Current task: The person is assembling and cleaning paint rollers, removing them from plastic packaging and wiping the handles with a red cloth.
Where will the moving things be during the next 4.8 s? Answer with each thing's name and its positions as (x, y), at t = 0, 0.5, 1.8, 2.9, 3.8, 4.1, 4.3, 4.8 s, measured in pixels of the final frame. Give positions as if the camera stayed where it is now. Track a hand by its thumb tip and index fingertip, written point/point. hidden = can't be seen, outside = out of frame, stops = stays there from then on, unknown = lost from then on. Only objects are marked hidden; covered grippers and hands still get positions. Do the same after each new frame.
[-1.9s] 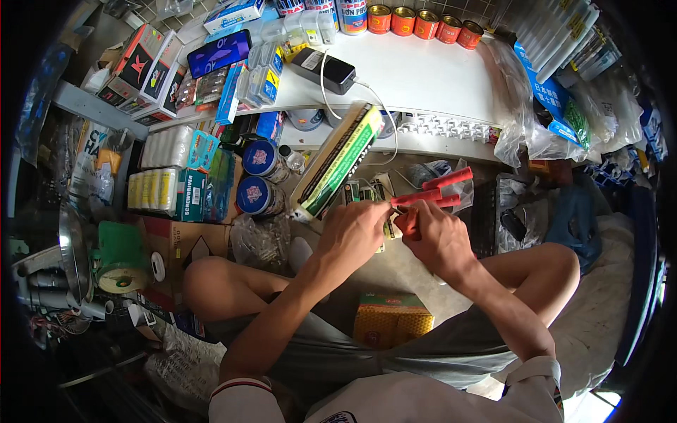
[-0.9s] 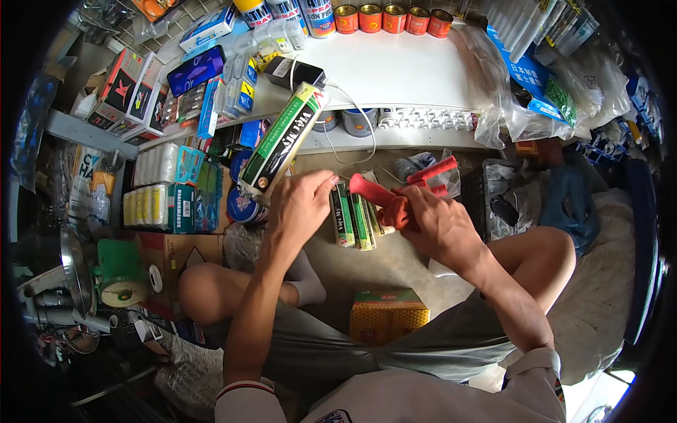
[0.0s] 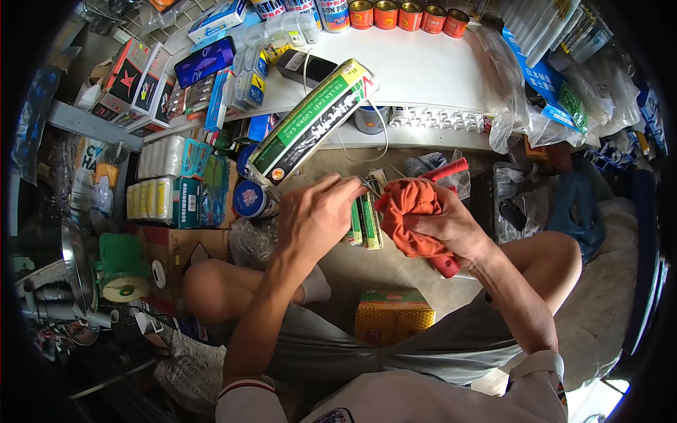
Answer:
paint roller with red handle and green-labelled wrapped sleeve: (311, 123) (316, 123) (232, 86) (331, 118) (330, 139) (307, 129) (286, 130) (283, 142)
red-orange cloth: (410, 217) (408, 215) (445, 221) (421, 254) (415, 243) (409, 217) (413, 215) (448, 205)
left hand: (354, 192)/(354, 185) (353, 192)/(356, 186) (300, 159)/(294, 152) (369, 199)/(367, 193) (358, 204)/(362, 198) (355, 183)/(348, 184) (333, 171)/(324, 179) (326, 170)/(313, 180)
right hand: (406, 222)/(396, 189) (402, 216)/(393, 198) (440, 235)/(426, 205) (414, 242)/(391, 233) (406, 224)/(390, 219) (416, 235)/(422, 209) (431, 216)/(429, 195) (438, 207)/(438, 203)

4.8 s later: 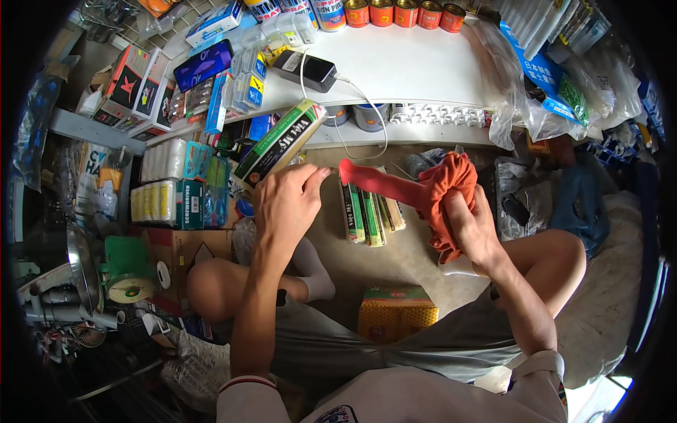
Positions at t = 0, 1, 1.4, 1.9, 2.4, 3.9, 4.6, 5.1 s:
paint roller with red handle and green-labelled wrapped sleeve: (280, 143) (291, 174) (274, 123) (272, 138) (260, 134) (345, 164) (390, 177) (389, 173)
red-orange cloth: (446, 201) (434, 224) (441, 264) (437, 270) (420, 247) (411, 273) (399, 272) (402, 275)
left hand: (323, 169)/(311, 179) (323, 192)/(317, 194) (323, 180)/(318, 177) (316, 188)/(312, 185) (305, 180)/(300, 178) (322, 188)/(328, 182) (353, 212)/(343, 205) (353, 205)/(347, 201)
right hand: (436, 203)/(436, 200) (437, 215)/(434, 201) (426, 250)/(419, 254) (412, 255)/(412, 259) (406, 238)/(406, 237) (389, 270)/(388, 176) (382, 264)/(377, 201) (380, 275)/(380, 208)

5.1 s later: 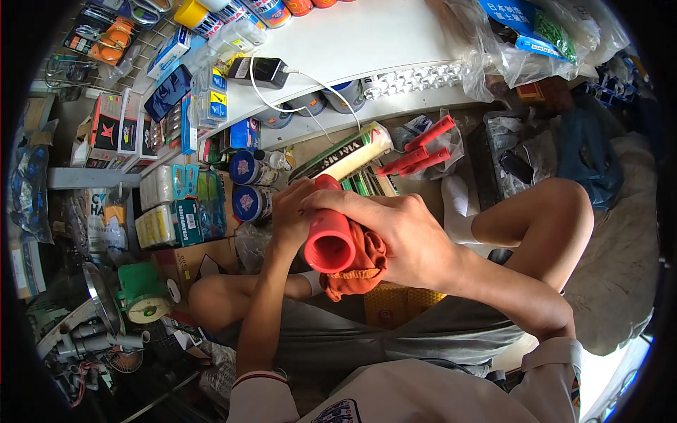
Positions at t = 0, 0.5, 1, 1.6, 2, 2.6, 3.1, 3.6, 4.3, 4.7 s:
paint roller with red handle and green-labelled wrapped sleeve: (343, 157) (305, 149) (293, 167) (300, 177) (257, 167) (249, 171) (232, 146) (270, 252) (298, 241) (280, 236)
red-orange cloth: (360, 264) (363, 274) (386, 238) (421, 181) (433, 146) (417, 193) (384, 223) (392, 172) (331, 178) (328, 194)
left hand: (321, 194)/(315, 192) (298, 184)/(305, 176) (297, 180)/(298, 174) (272, 179)/(273, 172) (271, 179)/(266, 173) (297, 188)/(289, 187) (310, 209)/(299, 158) (305, 192)/(294, 184) (260, 168)/(265, 166) (230, 165)/(232, 161)
right hand: (340, 266)/(320, 198) (342, 272)/(317, 205) (357, 249)/(343, 152) (409, 159)/(364, 115) (428, 138)/(397, 101) (405, 220)/(393, 181) (363, 238)/(365, 216) (372, 194)/(368, 159) (377, 187)/(382, 174) (379, 167)/(370, 182)

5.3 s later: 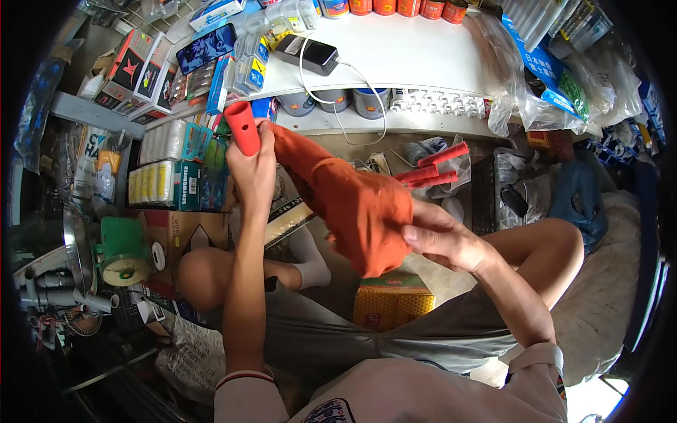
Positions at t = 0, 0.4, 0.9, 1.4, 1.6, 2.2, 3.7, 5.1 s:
paint roller with red handle and green-labelled wrapped sleeve: (284, 222) (353, 261) (326, 220) (337, 234) (331, 234) (332, 230) (236, 201) (181, 137)
red-orange cloth: (354, 206) (400, 200) (396, 173) (422, 184) (407, 181) (445, 193) (387, 241) (380, 201)
left hand: (265, 126)/(266, 125) (372, 195)/(377, 184) (317, 147)/(315, 153) (341, 157)/(338, 164) (330, 147)/(330, 156) (355, 169)/(355, 163) (353, 229)/(347, 222) (254, 133)/(258, 147)
right hand: (401, 237)/(369, 203) (417, 217)/(387, 196) (445, 180)/(415, 139) (461, 163)/(415, 160) (450, 155)/(409, 156) (408, 262)/(402, 197) (383, 258)/(379, 244) (353, 223)/(346, 216)

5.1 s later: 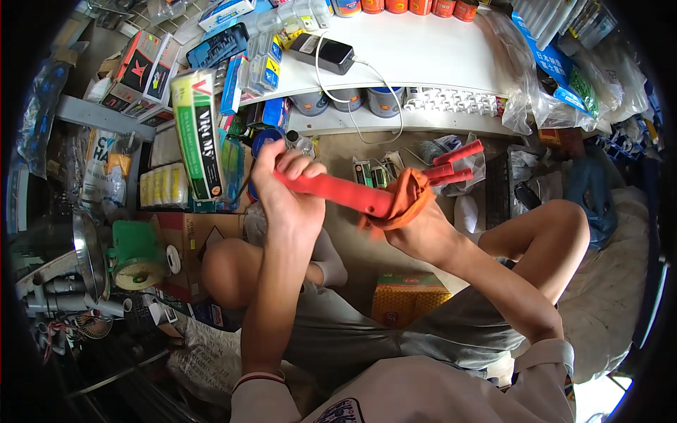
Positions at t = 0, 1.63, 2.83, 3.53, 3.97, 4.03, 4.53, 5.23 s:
paint roller with red handle and green-labelled wrapped sleeve: (199, 137) (170, 96) (284, 97) (363, 213) (336, 200) (331, 200) (315, 194) (312, 185)
red-orange cloth: (402, 201) (403, 176) (398, 290) (416, 249) (427, 243) (418, 239) (410, 262) (413, 276)
paint roller with red handle and green-labelled wrapped sleeve: (362, 173) (362, 173) (362, 173) (362, 173) (362, 173) (362, 173) (362, 173) (395, 176)
left hand: (274, 132)/(279, 147) (288, 133)/(297, 139) (324, 175)/(322, 181) (331, 202)/(339, 208) (289, 191)/(298, 187) (286, 193)/(293, 188) (277, 214)/(285, 213) (414, 190)/(409, 179)
right hand: (376, 223)/(369, 215) (376, 210)/(370, 185) (385, 257)/(378, 237) (429, 273)/(429, 274) (402, 277)/(401, 276) (399, 275)/(398, 273) (390, 294)/(391, 290) (380, 312)/(375, 302)

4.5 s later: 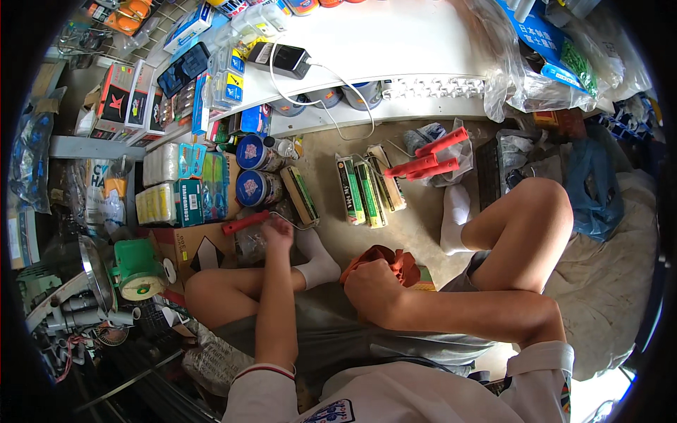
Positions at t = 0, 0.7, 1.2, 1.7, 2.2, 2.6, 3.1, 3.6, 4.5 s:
red-orange cloth: (385, 264) (391, 277) (392, 247) (290, 292) (334, 229) (328, 266) (349, 265) (382, 205) (363, 232)
paint roller with red handle and green-labelled wrapped sleeve: (350, 190) (365, 177) (360, 183) (239, 233) (137, 294) (157, 293) (184, 241) (215, 249) (194, 225)
left hand: (268, 216)/(275, 214) (401, 183)/(395, 171) (347, 186)/(332, 194) (290, 205)/(282, 216) (305, 233)/(296, 225) (314, 248)/(314, 239) (314, 248)/(308, 239) (326, 256)/(316, 247) (311, 206)/(305, 209)
right hand: (365, 297)/(367, 293) (356, 314)/(353, 303) (370, 291)/(368, 285) (330, 294)/(345, 298) (350, 261)/(340, 250) (358, 265)/(359, 252) (348, 274)/(353, 276) (386, 263)/(381, 250) (350, 243)/(345, 231)

